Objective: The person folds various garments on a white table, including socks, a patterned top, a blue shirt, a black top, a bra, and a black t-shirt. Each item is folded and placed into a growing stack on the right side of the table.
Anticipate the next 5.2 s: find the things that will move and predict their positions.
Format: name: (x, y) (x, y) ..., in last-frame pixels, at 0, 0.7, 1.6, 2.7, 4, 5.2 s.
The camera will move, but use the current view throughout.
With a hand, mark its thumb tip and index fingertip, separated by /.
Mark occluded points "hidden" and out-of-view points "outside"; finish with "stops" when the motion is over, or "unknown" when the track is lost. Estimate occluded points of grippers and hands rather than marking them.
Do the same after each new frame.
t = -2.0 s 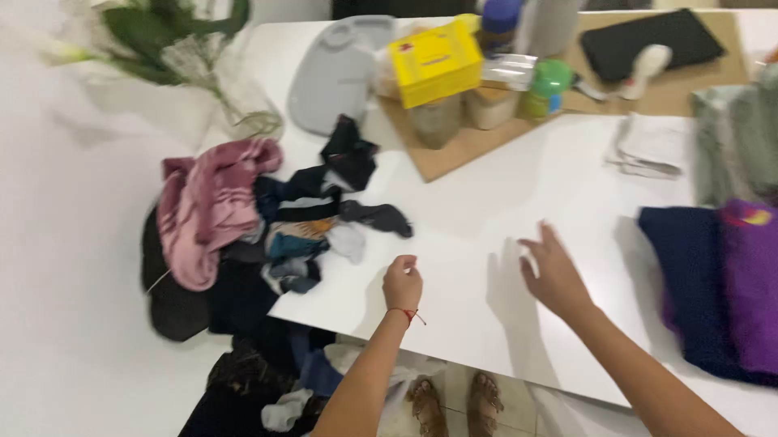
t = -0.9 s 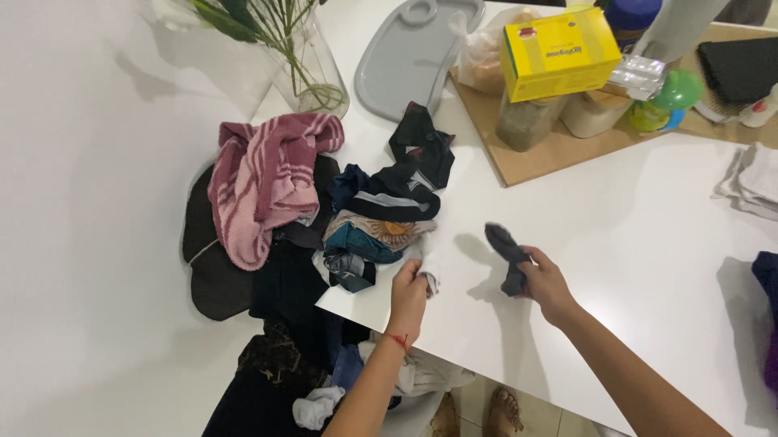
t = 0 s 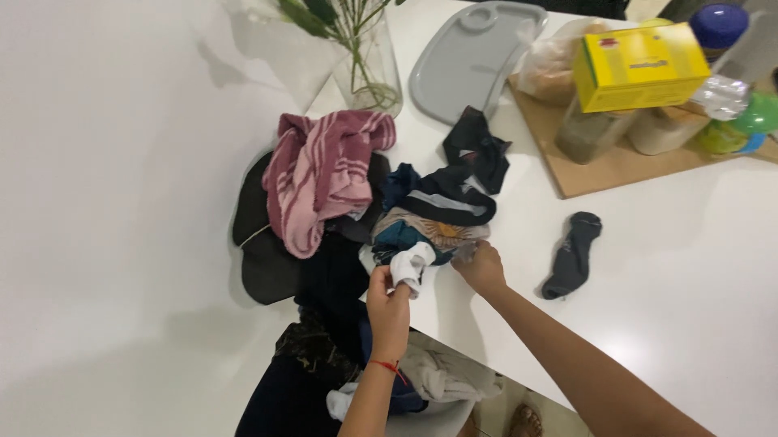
white sock: (411, 266) (447, 280) (554, 313) (558, 341) (669, 336) (694, 359)
grayish white sock: (464, 252) (516, 272) (620, 347) (595, 370) (711, 362) (727, 379)
left hand: (405, 285)/(403, 275) (427, 267)/(439, 263) (557, 316)/(551, 307) (536, 299)/(543, 292) (613, 311)/(626, 331) (662, 312)/(651, 333)
right hand: (453, 261)/(477, 247) (545, 268)/(529, 256) (570, 327)/(590, 285) (586, 371)/(571, 350) (684, 356)/(661, 330) (707, 378)/(695, 357)

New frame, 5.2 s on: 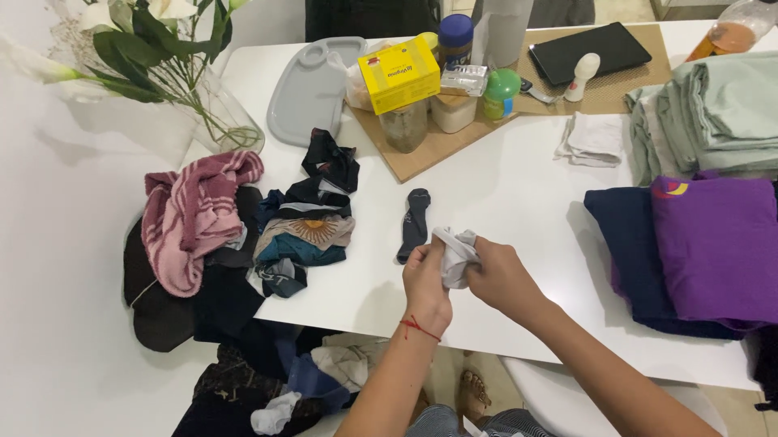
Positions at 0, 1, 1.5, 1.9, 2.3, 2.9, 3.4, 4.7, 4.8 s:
dark gray ankle sock: (415, 223) (415, 223) (415, 223) (415, 223) (416, 221) (364, 223) stops
white sock: (453, 257) (493, 263) (510, 218) (551, 192) (585, 170) stops
grayish white sock: (458, 260) (495, 263) (512, 218) (552, 191) (585, 170) stops
teal and beige sun-print boxers: (304, 238) (304, 238) (304, 238) (304, 238) (323, 236) (311, 264) (339, 256) (532, 284) (530, 281)
left hand: (441, 235)/(440, 252) (474, 226)/(488, 253) (476, 205)/(478, 203) (409, 246)/(410, 241) (311, 225)/(313, 201) (300, 244)/(293, 240) (325, 255)/(311, 256) (548, 283)/(555, 237) (553, 278)/(562, 233)
right hand: (472, 269)/(471, 259) (500, 238)/(493, 244) (508, 221)/(517, 201) (572, 178)/(588, 164) (415, 241)/(435, 210) (321, 241)/(313, 234) (334, 158)/(338, 173) (554, 228)/(547, 212) (570, 215)/(562, 208)

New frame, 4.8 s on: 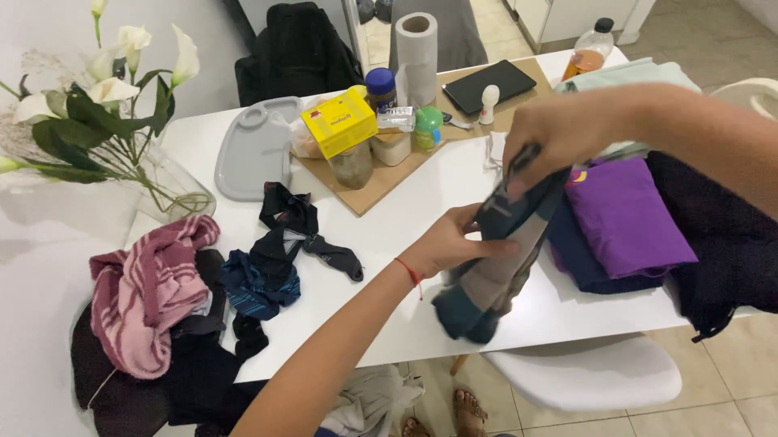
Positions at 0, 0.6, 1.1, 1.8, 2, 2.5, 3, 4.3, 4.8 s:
teal and beige sun-print boxers: (498, 257) (540, 252) (536, 233) (495, 241) (493, 229) (470, 252) (456, 250) (458, 282) (454, 290)
left hand: (515, 253)/(513, 216) (385, 343)/(371, 321) (533, 248)/(529, 233) (367, 234)/(354, 235) (363, 235)/(350, 213) (381, 210)/(376, 205) (447, 220)/(415, 216) (427, 291)/(431, 282) (439, 288)/(421, 294)
right hand: (517, 196)/(509, 193) (676, 96)/(639, 124) (540, 169)/(517, 202) (627, 149)/(598, 118) (625, 182)/(625, 167) (561, 143)/(561, 163) (476, 210)/(456, 178) (488, 283)/(484, 270) (473, 283)/(483, 280)

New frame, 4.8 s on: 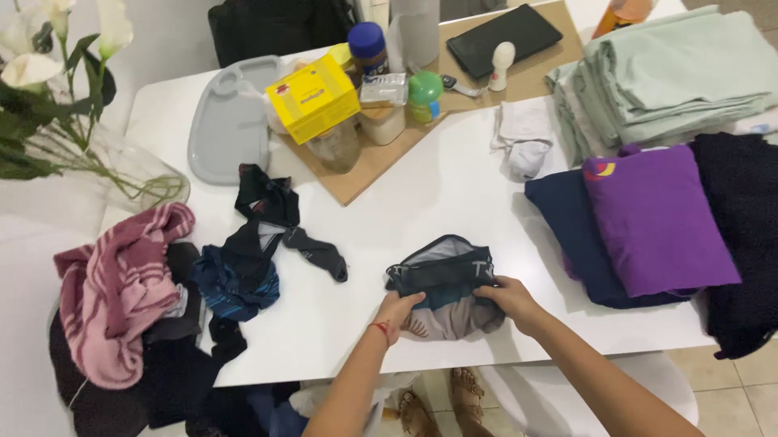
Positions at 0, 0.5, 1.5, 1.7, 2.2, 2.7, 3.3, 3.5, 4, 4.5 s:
teal and beige sun-print boxers: (446, 295) (649, 190) (636, 239) stops
blue striped boxers: (233, 285) (233, 285) (233, 285) (221, 281) (167, 297) (117, 402) outside outside outside outside
left hand: (430, 293)/(412, 294) (568, 147)/(566, 151) (305, 292)/(298, 289) (299, 288)/(275, 295) (193, 273)/(206, 280) (159, 265)/(175, 268) (297, 299)/(306, 258) (295, 274)/(299, 268) (179, 356)/(152, 343) (339, 320)/(334, 326)
right hand: (467, 289)/(480, 282) (691, 208)/(705, 190) (395, 290)/(387, 270) (329, 324)/(321, 311) (312, 310)/(306, 297) (281, 305)/(277, 299) (303, 308)/(302, 306) (351, 307)/(343, 306) (442, 250)/(450, 260) (329, 241)/(336, 251)

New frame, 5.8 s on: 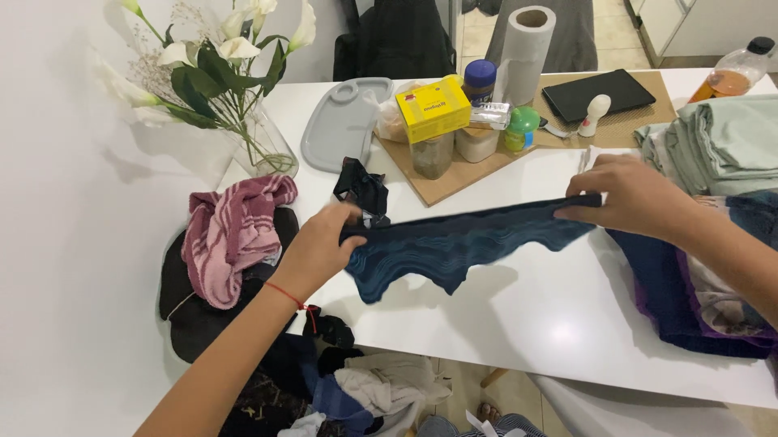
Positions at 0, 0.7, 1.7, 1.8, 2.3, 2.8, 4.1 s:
blue striped boxers: (462, 246) (495, 239) (485, 259) (482, 282) (480, 294) (622, 237) hidden
left hand: (363, 240)/(359, 220) (475, 235)/(464, 237) (472, 304)/(470, 292) (468, 328)/(467, 315) (446, 296)/(418, 287) (567, 227)/(554, 223) (369, 316)/(358, 305)
right hand: (560, 217)/(571, 204) (495, 230)/(490, 216) (527, 294)/(511, 292) (526, 320)/(510, 321) (503, 308)/(541, 306) (637, 247)/(653, 249) (458, 297)/(449, 280)

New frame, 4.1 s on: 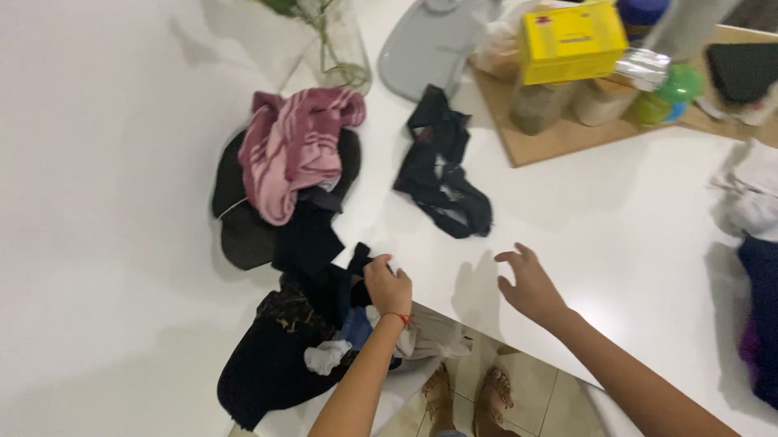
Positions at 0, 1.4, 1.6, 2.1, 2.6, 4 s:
black boxers with red lettering: (433, 164) (419, 183) (420, 178) (432, 197) (524, 280) (630, 259)
left hand: (398, 273)/(389, 258) (408, 203)/(392, 190) (421, 177)/(396, 183) (467, 169)/(438, 174) (466, 237)/(469, 222) (572, 258)/(582, 250)
right hand: (500, 283)/(496, 261) (423, 244)/(423, 228) (423, 244)/(418, 228) (472, 176)/(455, 121) (560, 247)/(564, 221) (707, 295)/(659, 261)

